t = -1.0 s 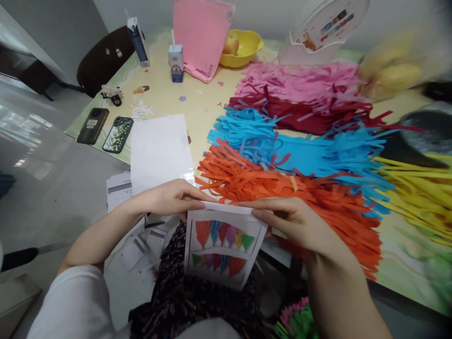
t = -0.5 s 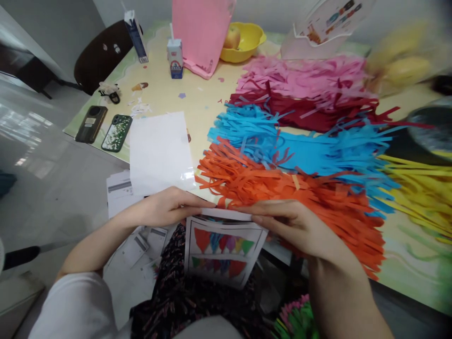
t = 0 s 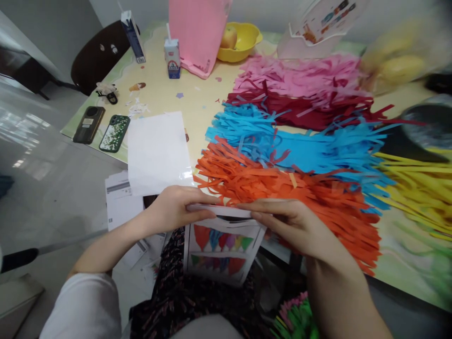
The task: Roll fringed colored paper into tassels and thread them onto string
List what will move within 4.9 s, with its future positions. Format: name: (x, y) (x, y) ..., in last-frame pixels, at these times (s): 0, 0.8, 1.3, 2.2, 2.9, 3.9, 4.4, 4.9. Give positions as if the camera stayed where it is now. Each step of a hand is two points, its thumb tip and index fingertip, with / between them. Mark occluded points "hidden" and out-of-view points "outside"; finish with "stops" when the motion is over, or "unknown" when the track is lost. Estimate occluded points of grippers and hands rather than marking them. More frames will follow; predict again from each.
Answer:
packet with printed tassel garland card: (221, 245) (221, 245) (222, 245) (223, 252) stops
left hand: (214, 217)/(221, 204) (216, 216)/(222, 204) (217, 222)/(227, 206) (211, 217)/(231, 215) (211, 218)/(232, 219) (208, 227)/(234, 225) (206, 225)/(231, 225) (206, 220)/(227, 221)
right hand: (250, 213)/(233, 207) (248, 210)/(234, 205) (249, 211)/(233, 206) (255, 224)/(236, 218) (258, 227)/(236, 222) (260, 234)/(238, 226) (260, 234)/(238, 225) (257, 228)/(236, 225)

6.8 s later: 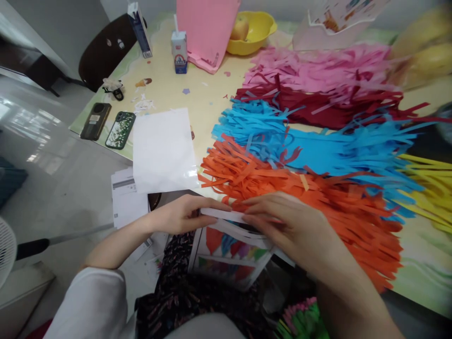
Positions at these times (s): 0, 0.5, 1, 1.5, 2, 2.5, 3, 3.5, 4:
packet with printed tassel garland card: (230, 250) (223, 251) (224, 254) (224, 252) (220, 240) (225, 240) (224, 239) stops
left hand: (218, 222)/(232, 212) (214, 221)/(218, 205) (212, 223)/(221, 198) (211, 217)/(220, 197) (206, 206)/(207, 204) (254, 204)/(255, 204) (251, 205)/(252, 206) (255, 207)/(243, 208) (252, 208)/(250, 209)
right hand: (242, 216)/(238, 214) (212, 208)/(206, 206) (210, 207)/(208, 207) (214, 210)/(207, 208) (258, 211)/(248, 202) (256, 215)/(247, 196) (251, 211)/(241, 195) (252, 212)/(241, 198) (255, 213)/(245, 200)

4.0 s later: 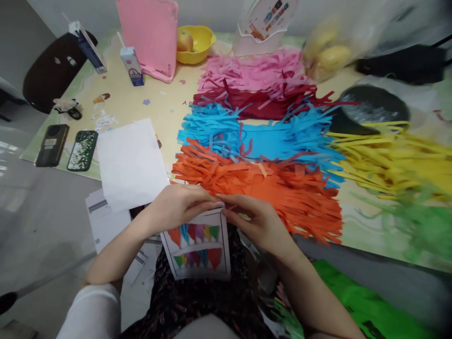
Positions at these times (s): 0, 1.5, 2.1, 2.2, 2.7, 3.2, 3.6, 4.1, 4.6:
packet with printed tassel garland card: (196, 243) (136, 252) (137, 251) (137, 251) (138, 252) (138, 253) (139, 255) (195, 257) (202, 253)
small piece of clear tape: hidden (153, 193) (153, 193) (153, 193) (151, 193) (151, 194) (167, 178) (199, 212) (203, 211)
left hand: (216, 209)/(217, 209) (153, 220)/(158, 224) (153, 219)/(159, 222) (153, 219)/(158, 222) (153, 218)/(160, 220) (153, 218)/(160, 219) (153, 221)/(159, 222) (199, 215)/(201, 210) (193, 218)/(203, 213)
right hand: (222, 212)/(213, 201) (156, 190)/(147, 186) (154, 187)/(146, 185) (154, 187)/(146, 185) (154, 189)/(147, 188) (155, 189)/(146, 188) (166, 175)/(170, 161) (204, 218)/(208, 200) (206, 213)/(205, 197)

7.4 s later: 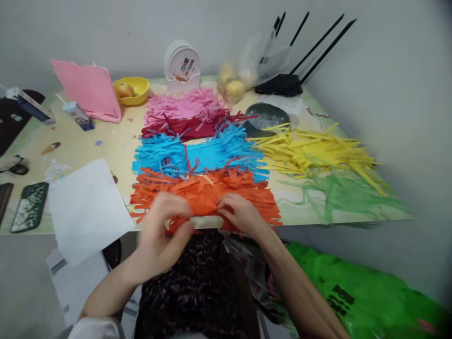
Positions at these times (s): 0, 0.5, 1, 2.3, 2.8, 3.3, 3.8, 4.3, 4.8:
orange fringed paper sheet: (205, 196) (199, 193) outside (175, 185) (179, 190) (177, 188) (180, 191) stops
left hand: (207, 223)/(205, 208) (184, 192)/(186, 192) (118, 179)/(126, 190) (138, 186)/(145, 191) (155, 189)/(152, 193) (160, 185)/(150, 187) (162, 185)/(154, 191) (157, 189)/(168, 185) (153, 193)/(164, 197)
right hand: (218, 208)/(217, 211) (204, 216)/(197, 209) (206, 207)/(203, 202) (198, 178)/(187, 187) (205, 185)/(186, 194) (179, 180)/(193, 182) (184, 187)/(199, 185) (196, 185)/(191, 188) (199, 185)/(190, 193)

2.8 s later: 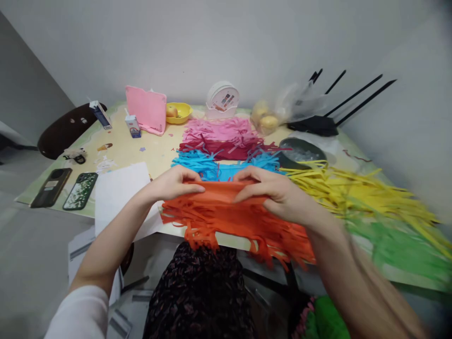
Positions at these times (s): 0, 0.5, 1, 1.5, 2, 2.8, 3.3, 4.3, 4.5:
left hand: (205, 190)/(197, 194) (206, 188)/(197, 189) (209, 188)/(198, 193) (203, 191)/(211, 190) (198, 194)/(209, 199) (207, 196)/(207, 192) (206, 192)/(212, 191) (214, 194)/(202, 194) (212, 195)/(215, 192)
right hand: (253, 195)/(233, 201) (224, 188)/(236, 192) (228, 195)/(242, 196) (241, 195)/(235, 197) (242, 196)/(233, 201) (237, 198)/(233, 196) (242, 195)/(237, 196) (238, 197)/(240, 200) (240, 198)/(233, 196)

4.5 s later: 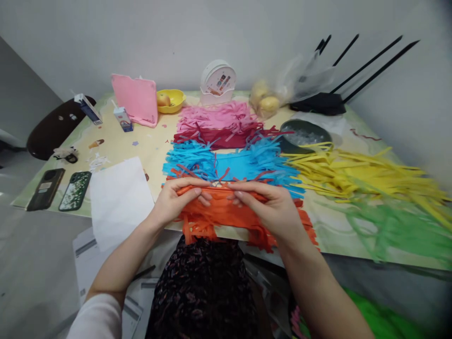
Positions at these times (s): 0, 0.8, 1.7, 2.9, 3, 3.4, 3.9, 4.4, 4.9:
orange fringed paper sheet: (217, 196) (216, 211) (214, 172) (209, 161) (210, 161) (216, 176) (206, 184) (208, 188) (209, 191)
small clear plastic ring: hidden hidden hidden (298, 125) (304, 115) (222, 162) (208, 174) (210, 177) (210, 180)
left hand: (204, 191)/(208, 187) (210, 206)/(215, 206) (212, 169)/(218, 166) (210, 149)/(210, 149) (211, 150)/(212, 150) (213, 164)/(215, 165) (203, 176)/(206, 179) (206, 179)/(209, 179) (209, 183)/(211, 186)
right hand: (234, 192)/(227, 189) (233, 210)/(216, 217) (217, 167)/(213, 168) (297, 123)/(296, 128) (301, 115)/(298, 119) (223, 164)/(221, 165) (210, 172)/(209, 173) (211, 177)/(208, 176) (211, 180)/(212, 183)

